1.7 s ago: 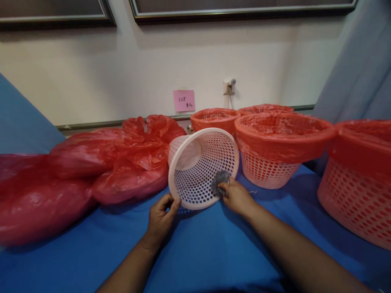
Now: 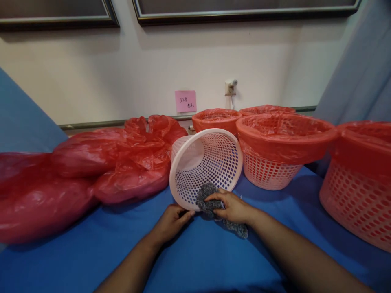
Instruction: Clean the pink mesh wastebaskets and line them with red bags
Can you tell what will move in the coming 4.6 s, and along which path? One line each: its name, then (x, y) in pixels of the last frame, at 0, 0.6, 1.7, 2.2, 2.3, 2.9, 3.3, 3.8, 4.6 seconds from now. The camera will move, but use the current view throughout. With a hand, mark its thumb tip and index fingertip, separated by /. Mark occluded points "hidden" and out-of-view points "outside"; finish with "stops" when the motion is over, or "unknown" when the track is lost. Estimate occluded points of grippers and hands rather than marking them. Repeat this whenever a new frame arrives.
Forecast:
gray cleaning cloth: (214, 206) (216, 208) (222, 199) (212, 206) (211, 206) (220, 198) (227, 185) (212, 211) (215, 205)
left hand: (196, 211)/(195, 220) (190, 206)/(191, 210) (176, 199)/(174, 210) (193, 209)/(195, 211) (190, 207)/(190, 211) (187, 205)/(187, 212) (182, 202)/(180, 211) (196, 213)/(200, 214) (192, 209)/(195, 209)
right hand: (217, 212)/(205, 200) (217, 208)/(207, 198) (222, 201)/(214, 189) (213, 211)/(202, 199) (214, 211)/(203, 199) (222, 205)/(212, 194) (231, 194)/(222, 182) (213, 215)/(202, 201) (216, 211)/(206, 198)

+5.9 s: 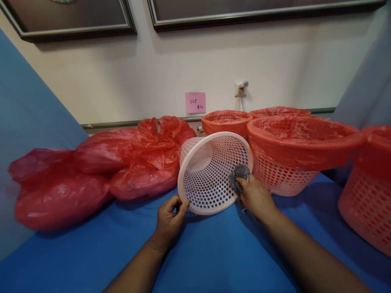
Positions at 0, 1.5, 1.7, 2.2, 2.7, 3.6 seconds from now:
gray cleaning cloth: (239, 180) (219, 216) (221, 214) (221, 211) (236, 187) (168, 194)
left hand: (189, 200)/(186, 211) (190, 199)/(191, 209) (187, 199)/(185, 213) (201, 212)/(205, 214) (187, 203)/(183, 213) (181, 204)/(182, 206)
right hand: (243, 194)/(234, 181) (222, 219)/(212, 198) (225, 217)/(214, 197) (222, 214)/(213, 194) (241, 198)/(234, 180) (177, 212)/(161, 200)

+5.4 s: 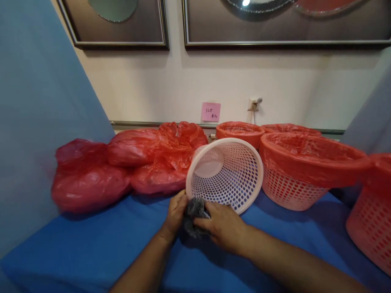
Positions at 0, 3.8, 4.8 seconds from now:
gray cleaning cloth: (197, 217) (190, 204) (203, 162)
left hand: (189, 194)/(195, 198) (177, 191)/(196, 192) (198, 194)/(193, 181)
right hand: (207, 229)/(197, 224) (199, 219)/(190, 215) (217, 180)/(202, 165)

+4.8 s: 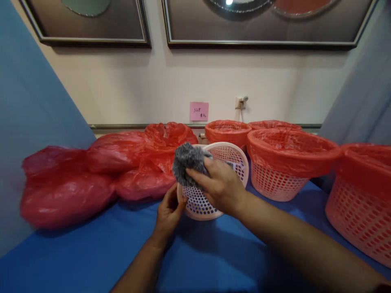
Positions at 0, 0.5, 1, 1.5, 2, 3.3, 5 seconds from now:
gray cleaning cloth: (190, 164) (244, 183) (191, 205) (242, 196) (173, 194) (204, 163) (220, 257)
right hand: (204, 181)/(189, 168) (246, 195)/(239, 184) (191, 192)/(191, 179) (241, 189)/(238, 182) (184, 212)/(170, 203) (207, 177)/(198, 160) (218, 256)/(206, 240)

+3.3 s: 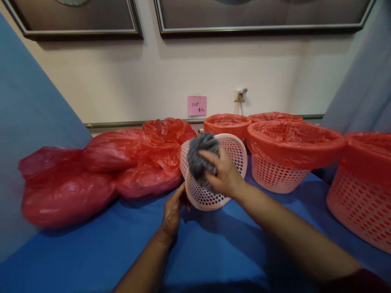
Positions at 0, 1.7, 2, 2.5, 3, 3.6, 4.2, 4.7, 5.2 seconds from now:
pale pink mesh wastebasket: (214, 171) (211, 172) (203, 153) (215, 152) (221, 159) (222, 163) stops
gray cleaning cloth: (203, 159) (224, 249) (237, 222) (235, 221) (232, 223) (204, 232) (191, 229) (192, 231) (185, 219)
left hand: (176, 196)/(190, 182) (181, 189)/(180, 180) (164, 166)/(165, 164) (177, 138)/(176, 141) (182, 141)/(183, 141) (177, 217)/(176, 216) (138, 201)/(132, 191) (143, 201)/(147, 196) (137, 202)/(135, 197)
right hand: (206, 172)/(197, 156) (220, 249)/(208, 234) (230, 218)/(222, 210) (226, 216)/(219, 207) (225, 219)/(217, 208) (206, 227)/(196, 211) (195, 223)/(191, 208) (197, 223)/(193, 208) (192, 237)/(177, 231)

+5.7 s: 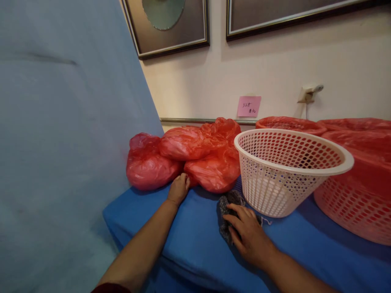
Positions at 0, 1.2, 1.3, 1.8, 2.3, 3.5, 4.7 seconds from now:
empty red plastic bag: (188, 177) (165, 191) (165, 191) (217, 195) (299, 223) (301, 238) (281, 248)
left hand: (191, 180)/(188, 178) (149, 186)/(150, 189) (148, 184)/(150, 188) (191, 189)/(191, 191) (256, 216)/(250, 224) (282, 221)/(267, 205) (232, 204)/(227, 206)
right hand: (235, 228)/(223, 219) (195, 208)/(197, 191) (198, 211)/(196, 200) (251, 251)/(238, 210) (338, 234)/(338, 230) (327, 232)/(315, 208) (319, 248)/(313, 206)

